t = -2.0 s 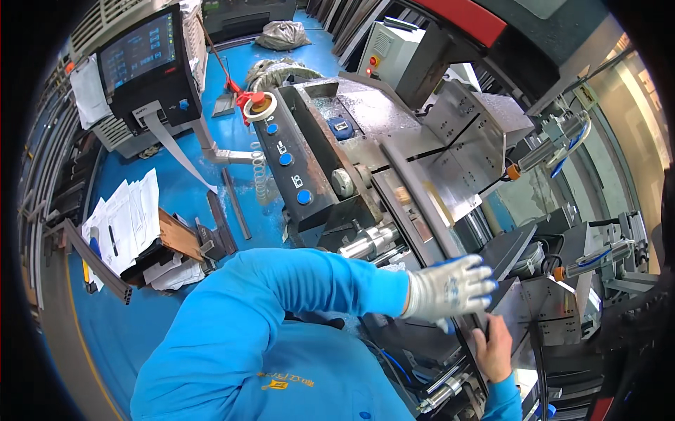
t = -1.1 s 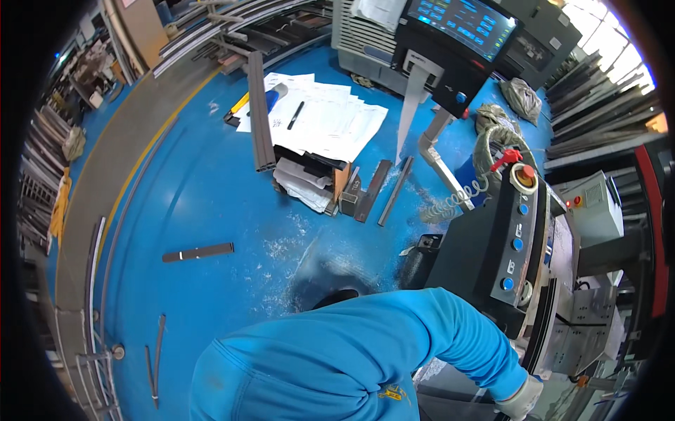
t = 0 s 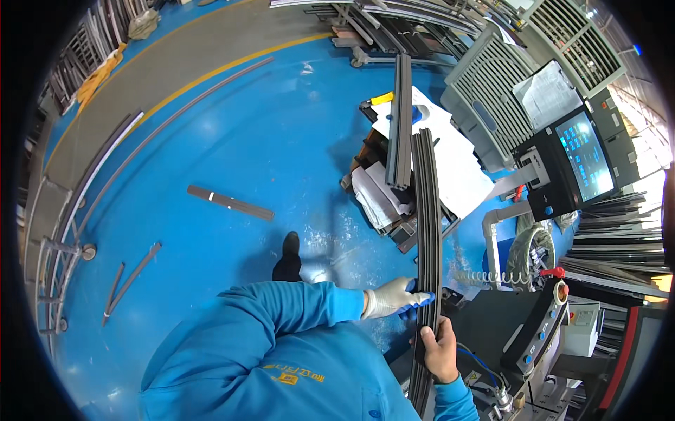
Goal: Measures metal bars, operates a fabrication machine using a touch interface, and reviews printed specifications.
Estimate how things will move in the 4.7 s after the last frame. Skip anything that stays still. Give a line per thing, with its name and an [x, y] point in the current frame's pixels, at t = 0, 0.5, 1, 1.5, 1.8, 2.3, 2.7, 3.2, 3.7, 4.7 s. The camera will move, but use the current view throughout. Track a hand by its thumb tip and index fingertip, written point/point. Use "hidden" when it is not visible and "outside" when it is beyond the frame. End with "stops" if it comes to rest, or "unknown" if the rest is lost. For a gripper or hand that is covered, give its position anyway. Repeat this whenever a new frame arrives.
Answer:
bundle of dark metal bars: [401, 121] [401, 121] [401, 121] [400, 106] [401, 104] [406, 101] [405, 109] [403, 115] [407, 110] [395, 122]
long dark metal bar: [424, 279] [381, 171] [369, 106] [379, 92] [385, 98] [398, 101] hidden hidden hidden hidden
long dark metal bar: [436, 279] [429, 177] [417, 119] [410, 111] [410, 109] hidden hidden hidden hidden hidden
left hand: [430, 297]/[430, 296] [385, 183]/[385, 189] [373, 107]/[371, 116] [384, 90]/[383, 101] [389, 95]/[389, 104] [401, 105]/[400, 112] [402, 101]/[396, 107] [402, 100]/[393, 105] [409, 45]/[401, 49] [409, 60]/[403, 65]
right hand: [425, 331]/[427, 325] [419, 201]/[426, 203] [412, 128]/[421, 127] [406, 126]/[415, 127] [407, 125]/[417, 126] [398, 136]/[410, 129] [399, 137]/[412, 129] [394, 137]/[414, 132] [424, 175]/[438, 193] [416, 207]/[400, 211]

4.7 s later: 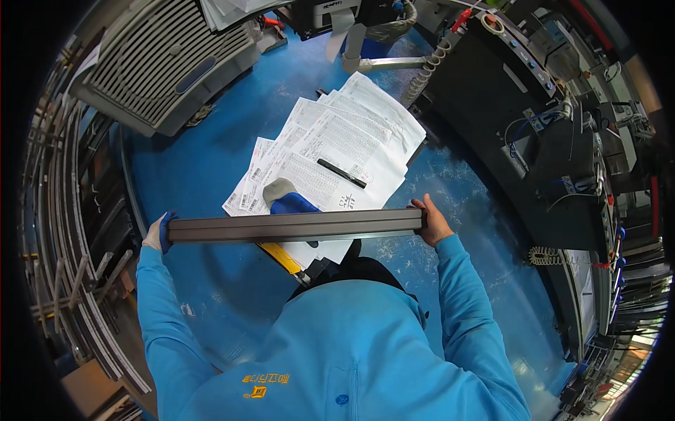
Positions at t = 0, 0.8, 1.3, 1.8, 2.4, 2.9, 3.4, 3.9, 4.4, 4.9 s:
bundle of dark metal bars: [295, 226] [299, 224] [296, 224] [382, 230] [563, 153] [576, 128] [569, 132] [570, 132] [560, 109] [568, 108]
left hand: [161, 214]/[169, 219] [168, 210]/[176, 214] [169, 210]/[176, 212] [195, 179]/[208, 189] [509, 42]/[484, 42] [535, 48]/[522, 36] [530, 54]/[525, 43] [545, 56]/[532, 57] [543, 51]/[535, 41] [565, 111]/[562, 105]
right hand: [428, 195]/[411, 202] [419, 199]/[409, 209] [425, 199]/[413, 210] [504, 229]/[488, 236] [615, 218]/[605, 217] [618, 191]/[611, 191] [613, 186]/[606, 187] [613, 187]/[615, 188] [591, 159]/[598, 139] [598, 149]/[602, 131]

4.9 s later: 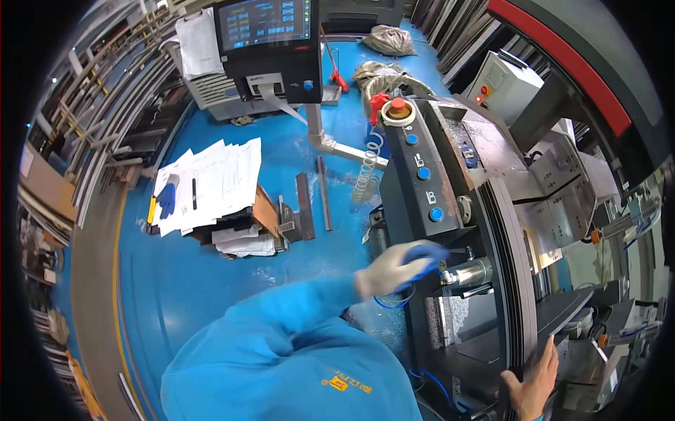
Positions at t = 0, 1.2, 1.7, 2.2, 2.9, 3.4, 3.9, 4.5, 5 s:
bundle of dark metal bars: [515, 279] hidden [499, 333] [499, 333] [499, 333] [499, 333] [499, 333] [512, 343] [512, 342]
roll of white masking tape: [399, 113] [393, 86] [407, 241] [468, 360] [481, 377] [546, 361] [543, 367] [511, 374] [433, 357]
left hand: [429, 261]/[442, 253] [270, 293]/[271, 283] [389, 247]/[398, 198] [481, 363]/[497, 356] [562, 311]/[557, 310] [517, 326]/[513, 322] [517, 344]/[507, 339] [506, 331]/[525, 323] [504, 322]/[520, 312]
right hand: [516, 368]/[549, 338] [394, 100]/[395, 93] [399, 265]/[407, 256] [447, 375]/[449, 373] [488, 385]/[484, 375] [571, 360]/[561, 348] [566, 368]/[557, 356] [528, 381]/[524, 370] [439, 359]/[433, 354]

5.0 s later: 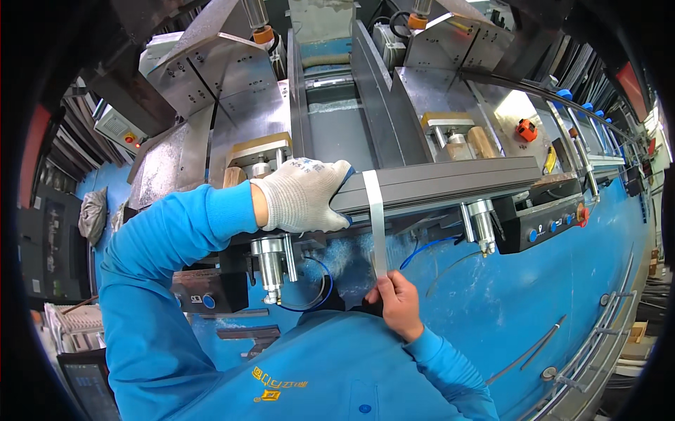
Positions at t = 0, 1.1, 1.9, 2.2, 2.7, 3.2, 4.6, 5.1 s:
bundle of dark metal bars: [374, 192] [370, 193] [370, 193] [372, 195] [377, 189] [372, 191] [359, 205] [359, 205]
roll of white masking tape: [381, 276] [360, 141] [392, 158] [381, 169] [381, 272] [362, 243] hidden [227, 370]
left hand: [338, 214]/[331, 183] [351, 126]/[357, 114] [374, 144]/[381, 102] [351, 210]/[338, 170] [349, 214]/[335, 179] [343, 214]/[333, 172] [335, 301]/[339, 281] [238, 398]/[237, 383]
right hand: [380, 282]/[373, 286] [368, 204]/[370, 185] [393, 174]/[385, 156] [400, 156]/[381, 167] [395, 261]/[383, 260] [369, 232]/[360, 231] [350, 320]/[347, 318] [228, 365]/[225, 365]

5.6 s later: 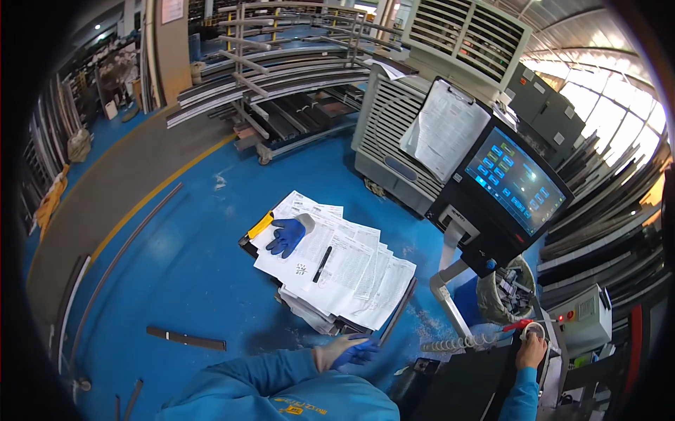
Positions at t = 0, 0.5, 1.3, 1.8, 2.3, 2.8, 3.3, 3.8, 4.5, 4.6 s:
black marker pen: [322, 264] [322, 264] [322, 264] [326, 261] [352, 366] outside hidden hidden hidden hidden
left hand: [367, 341]/[377, 345] [335, 339]/[341, 342] [290, 307]/[297, 307] [273, 287]/[281, 281] [308, 351]/[321, 347] outside outside outside stops
right hand: [526, 341]/[530, 333] [524, 352]/[526, 347] [324, 282]/[335, 284] [320, 282]/[326, 286] [324, 357]/[322, 355] outside unknown

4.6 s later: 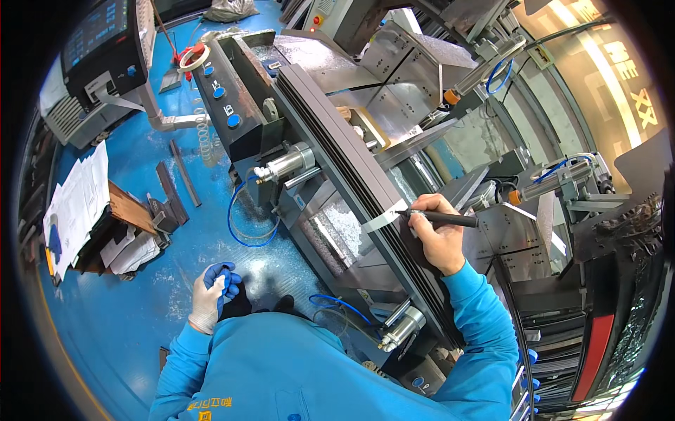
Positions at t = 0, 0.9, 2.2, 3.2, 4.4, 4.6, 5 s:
bundle of dark metal bars: [384, 213] [384, 213] [398, 210] [122, 293] hidden hidden hidden
left hand: [224, 276]/[230, 267] [237, 284]/[243, 269] [382, 215]/[398, 221] [112, 365]/[125, 333] unknown
right hand: [414, 218]/[415, 212] [419, 215]/[420, 206] [414, 276]/[434, 235] [226, 328]/[217, 297] unknown

